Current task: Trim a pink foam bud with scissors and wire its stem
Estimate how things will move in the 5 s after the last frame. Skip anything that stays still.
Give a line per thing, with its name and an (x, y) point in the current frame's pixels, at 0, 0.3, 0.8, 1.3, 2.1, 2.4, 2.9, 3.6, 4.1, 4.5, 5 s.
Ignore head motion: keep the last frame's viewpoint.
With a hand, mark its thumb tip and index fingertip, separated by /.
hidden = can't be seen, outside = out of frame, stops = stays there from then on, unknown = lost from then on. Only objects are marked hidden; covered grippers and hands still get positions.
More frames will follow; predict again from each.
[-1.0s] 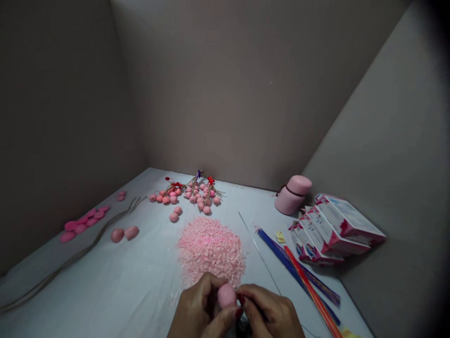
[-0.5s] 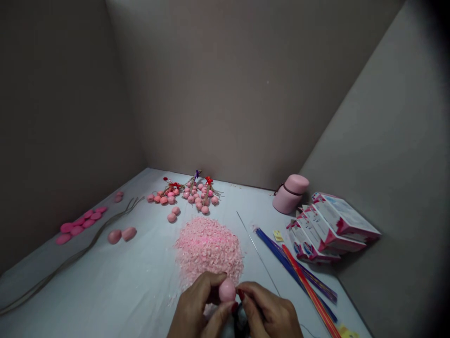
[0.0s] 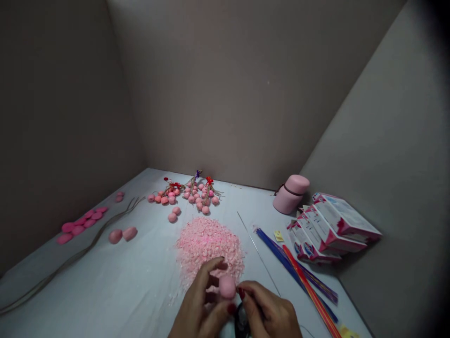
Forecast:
pink foam bud: (227, 286) (223, 289) (226, 290) (224, 289) (222, 291) (223, 287) (210, 295) (203, 297) (190, 285) (202, 289) (203, 292)
thin stem wire: hidden hidden hidden hidden hidden (234, 291) (233, 289) (225, 298) (218, 289) (233, 283) (223, 295)
left hand: (227, 292)/(226, 273) (229, 288)/(229, 296) (230, 297)/(233, 287) (222, 280)/(228, 281) (232, 291)/(223, 303) (224, 284)/(227, 284) (229, 289)/(227, 285) (225, 288)/(219, 312) (210, 273)/(204, 286) (221, 277)/(221, 272) (218, 276)/(220, 291)

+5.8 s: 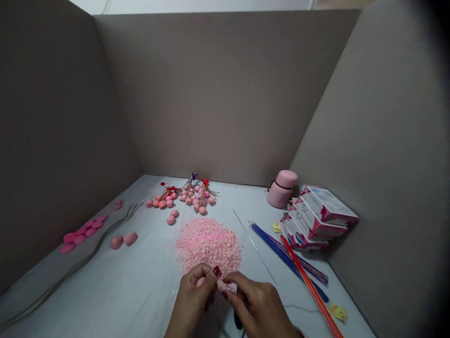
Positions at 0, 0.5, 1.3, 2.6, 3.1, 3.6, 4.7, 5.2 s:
thin stem wire: (223, 282) (223, 288) (218, 277) (222, 279) (223, 268) (225, 272) (227, 280) (225, 278)
left hand: (219, 266)/(213, 287) (215, 271)/(211, 289) (203, 261)/(205, 277) (220, 268)/(221, 279) (205, 255)/(208, 269) (211, 258)/(212, 277) (215, 264)/(214, 282) unknown
right hand: (230, 287)/(221, 288) (234, 293)/(231, 295) (227, 287)/(226, 298) (235, 286)/(228, 299) (248, 281)/(240, 297) (241, 282)/(233, 270) (240, 286)/(237, 301) unknown

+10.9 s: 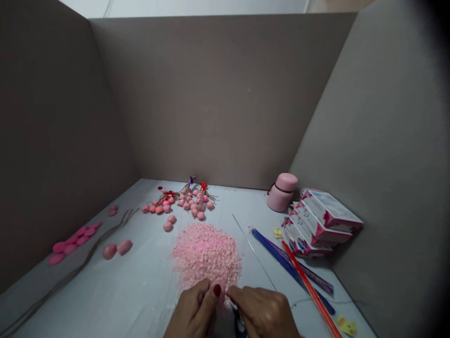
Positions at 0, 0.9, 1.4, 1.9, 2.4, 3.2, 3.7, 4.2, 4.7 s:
pink foam bud: (221, 297) (219, 287) (217, 297) (215, 292) (222, 292) (221, 292) (214, 285) (214, 288) (222, 302)
left hand: (221, 282)/(213, 310) (214, 286)/(219, 270) (213, 276)/(213, 310) (222, 287)/(226, 302) (226, 298)/(225, 293) (224, 293)/(217, 303) (220, 285)/(219, 284) (219, 287)/(213, 296) (235, 307)/(220, 308)
right hand: (240, 303)/(227, 305) (233, 292)/(221, 299) (236, 303)/(221, 308) (237, 300)/(227, 307) (229, 292)/(223, 307) (229, 294)/(226, 311) (232, 288)/(235, 308) (232, 291)/(230, 309) (225, 292)/(224, 306)

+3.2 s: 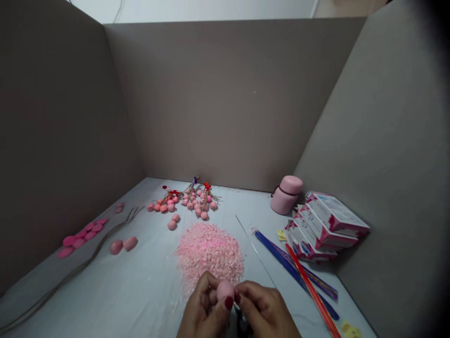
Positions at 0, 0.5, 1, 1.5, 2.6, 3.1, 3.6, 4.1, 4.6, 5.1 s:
pink foam bud: (225, 291) (218, 283) (219, 287) (226, 301) (223, 284) (224, 296) (223, 289) (222, 298) (221, 290) (223, 288)
left hand: (229, 292)/(221, 301) (225, 283)/(223, 283) (224, 285)/(217, 294) (239, 306)/(224, 306) (228, 294)/(225, 272) (222, 277)/(220, 309) (219, 286)/(225, 279) (221, 277)/(218, 309) (228, 293)/(231, 285) (230, 297)/(228, 277)
right hand: (233, 293)/(229, 310) (235, 287)/(238, 307) (236, 290)/(233, 308) (229, 291)/(227, 305) (242, 286)/(232, 290) (247, 302)/(230, 296) (237, 288)/(235, 302) (237, 303)/(228, 316) (239, 293)/(228, 301) (239, 289)/(229, 297)

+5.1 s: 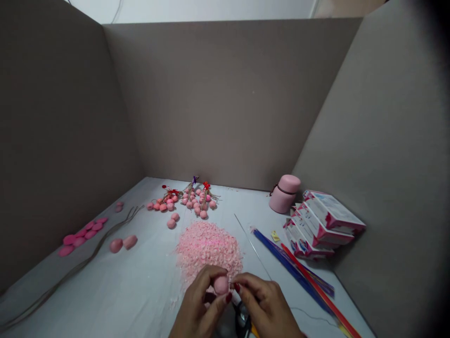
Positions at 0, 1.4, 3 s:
pink foam bud: (221, 284) (221, 283) (219, 306)
thin stem wire: (231, 284) (231, 285) (230, 301)
left hand: (228, 292)/(226, 274) (223, 281)/(225, 277) (218, 273)/(220, 322)
right hand: (237, 285)/(227, 293) (239, 287)/(229, 298) (231, 298)/(223, 314)

